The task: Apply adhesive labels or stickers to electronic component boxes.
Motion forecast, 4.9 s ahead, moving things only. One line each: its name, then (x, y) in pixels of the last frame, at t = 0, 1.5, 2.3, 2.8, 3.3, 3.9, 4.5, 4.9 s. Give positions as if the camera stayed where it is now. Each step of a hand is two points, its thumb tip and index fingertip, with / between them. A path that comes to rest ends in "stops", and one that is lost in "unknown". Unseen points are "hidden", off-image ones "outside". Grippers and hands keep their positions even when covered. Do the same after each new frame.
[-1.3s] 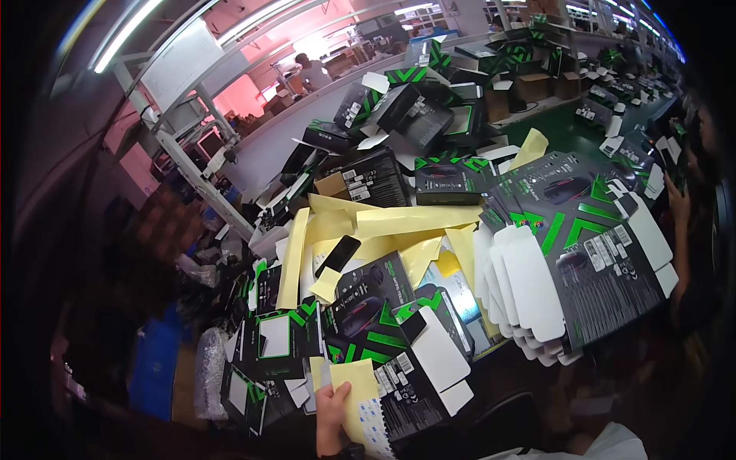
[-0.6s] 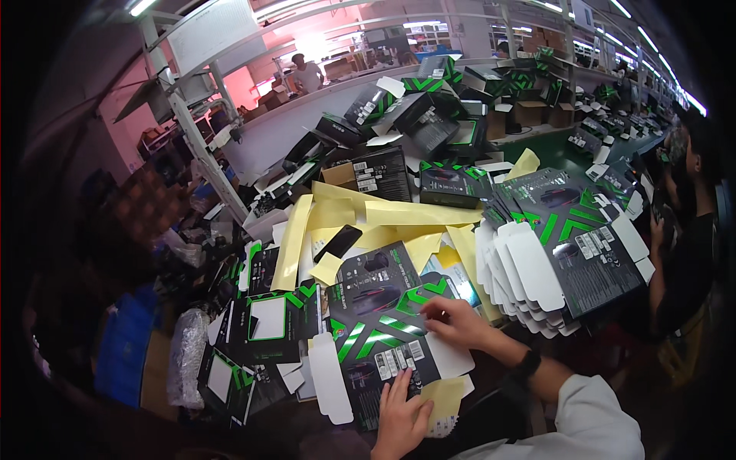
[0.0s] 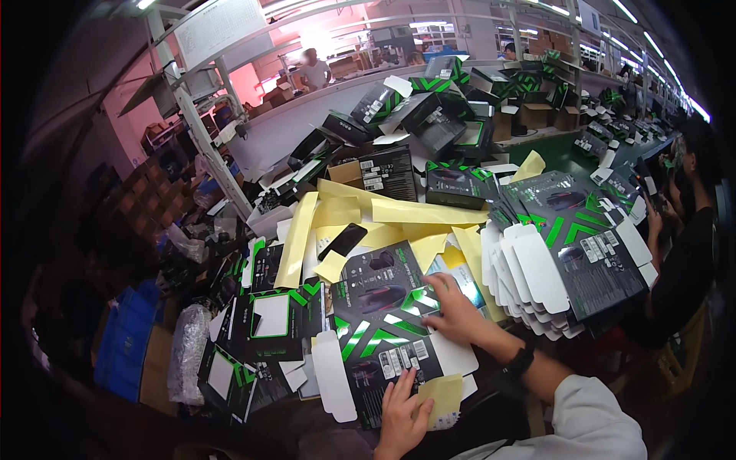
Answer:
yellow sticker backing sheet: (440, 400) (436, 412) (438, 394) (441, 423) (431, 407) (412, 371) (412, 372) (415, 402)
flat black and green mouse box: (386, 352) (395, 333) (579, 237) stops
left hand: (434, 399)/(429, 390) (439, 415)/(442, 413) (423, 395)/(433, 393) (423, 403)/(436, 401) (413, 394)/(424, 392) (392, 353)/(396, 359) (395, 356)/(398, 362) (406, 385)/(417, 388)
right hand: (429, 312)/(429, 284) (437, 363)/(433, 356) (543, 372)/(549, 357) (462, 423)/(455, 412) (461, 409)/(459, 403) (457, 347)/(470, 350) (474, 360)/(492, 362) (436, 408)/(436, 394)

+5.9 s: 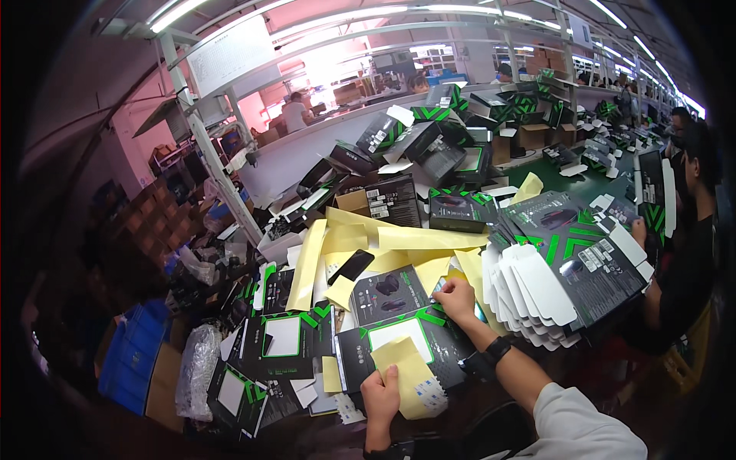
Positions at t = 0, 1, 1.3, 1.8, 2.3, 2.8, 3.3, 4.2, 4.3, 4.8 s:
yellow sticker backing sheet: (411, 377) (409, 411) (407, 433) (383, 443) (381, 438) (378, 434) (399, 435) (422, 414) stops
flat black and green mouse box: (405, 343) (405, 343) (405, 343) (405, 343) (409, 350) (434, 306) (443, 376) (443, 376) (443, 376) (439, 368)
left hand: (392, 366)/(394, 375) (407, 412)/(415, 408) (393, 427)/(402, 424) (345, 436)/(348, 409) (346, 442)/(348, 422) (361, 440)/(365, 429) (382, 433)/(391, 431) (409, 400)/(409, 395) (409, 400)/(409, 395) (402, 400)/(404, 396)
right hand: (435, 294)/(443, 294) (425, 419)/(428, 409) (426, 434)/(417, 427) (377, 400)/(376, 392) (397, 408)/(383, 374) (477, 367)/(476, 335) (446, 449)/(439, 443) (483, 385)/(489, 377) (483, 382)/(490, 371) (481, 383)/(495, 348)

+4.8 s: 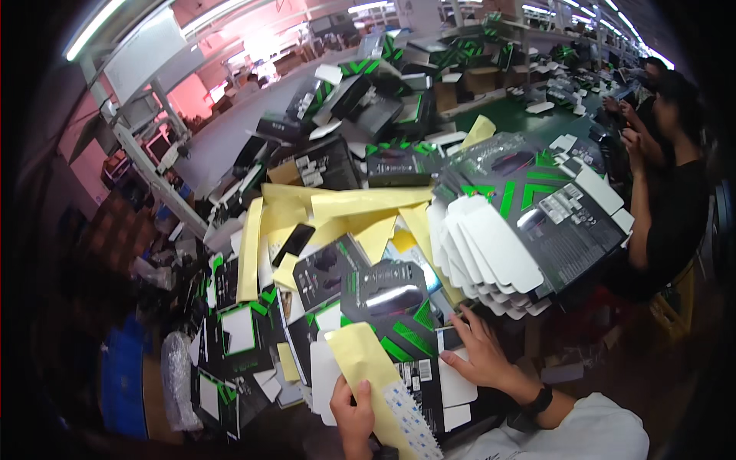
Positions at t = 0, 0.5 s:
flat black and green mouse box: (399, 343) (378, 296)
left hand: (364, 382)/(366, 377) (307, 443)/(310, 429)
right hand: (447, 355)/(456, 316) (506, 330)/(512, 299)

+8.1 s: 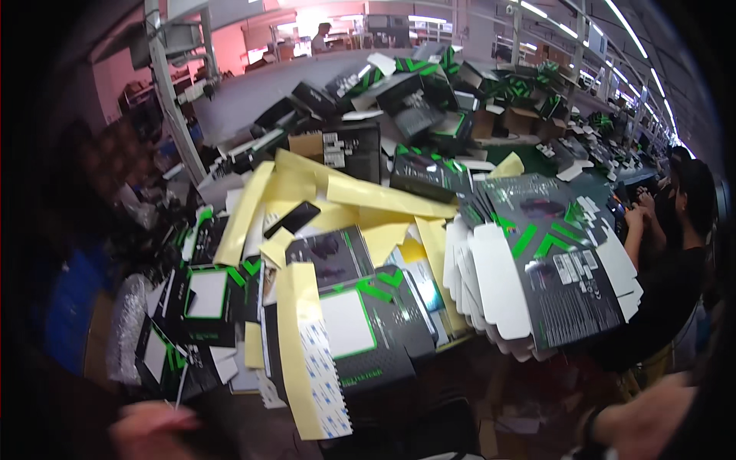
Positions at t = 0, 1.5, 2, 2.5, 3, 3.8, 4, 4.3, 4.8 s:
yellow sticker backing sheet: (311, 351) (366, 414) (324, 361) (333, 340) (334, 341) (338, 357) (324, 342) (343, 327) (342, 329)

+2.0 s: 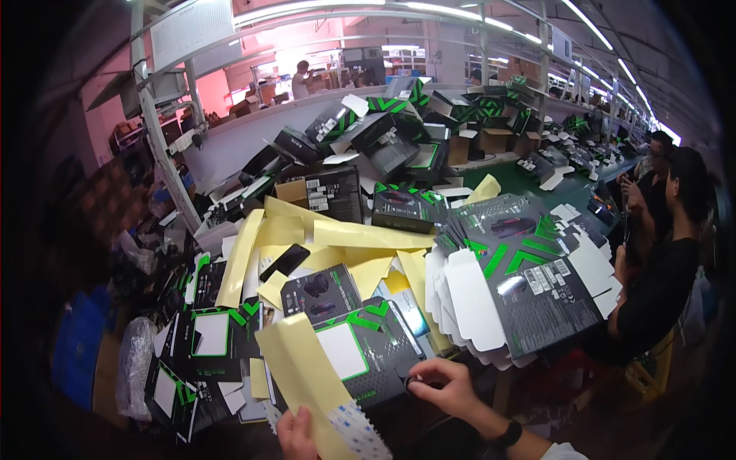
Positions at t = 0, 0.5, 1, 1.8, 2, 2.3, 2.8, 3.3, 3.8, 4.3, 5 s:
yellow sticker backing sheet: (320, 397) (325, 377) (327, 377) (331, 391) (318, 380) (333, 364) (333, 366) (326, 394) (331, 422) (318, 428) (316, 442)
left hand: (303, 408)/(318, 405) (309, 379)/(321, 377) (312, 379)/(323, 379) (322, 397)/(334, 393) (310, 381)/(319, 378) (319, 371)/(326, 376) (319, 374)/(326, 378) (333, 416)/(342, 420) (337, 457)/outside outside outside
right hand: (413, 383)/(415, 376) (401, 365)/(410, 365) (423, 377)/(435, 379) (368, 410)/(367, 398) (367, 340)/(374, 336) (371, 293)/(380, 293) (371, 300)/(384, 291) (349, 429)/(353, 417) outside outside (315, 421)/(313, 410)

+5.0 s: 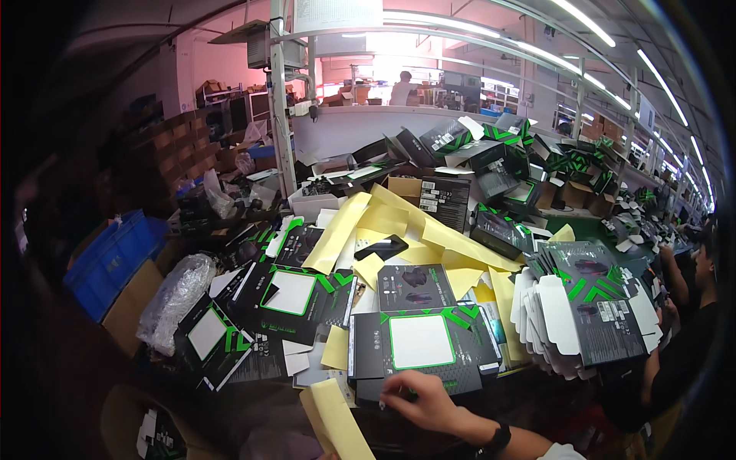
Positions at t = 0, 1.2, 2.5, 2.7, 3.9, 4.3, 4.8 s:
yellow sticker backing sheet: (340, 431) (331, 420) (381, 380) stops
flat black and green mouse box: (425, 345) (431, 310) (395, 368) stops
left hand: (331, 456)/(345, 447) (331, 455)/(343, 448) (372, 387)/(379, 391) (373, 385)/(378, 389) (370, 377)/(378, 378) stops
right hand: (386, 401)/(388, 389) (464, 379)/(467, 337) (428, 356)/(428, 350) (422, 355)/(423, 349) (437, 361)/(438, 357) (427, 354)/(429, 343) (422, 331)/(427, 306)

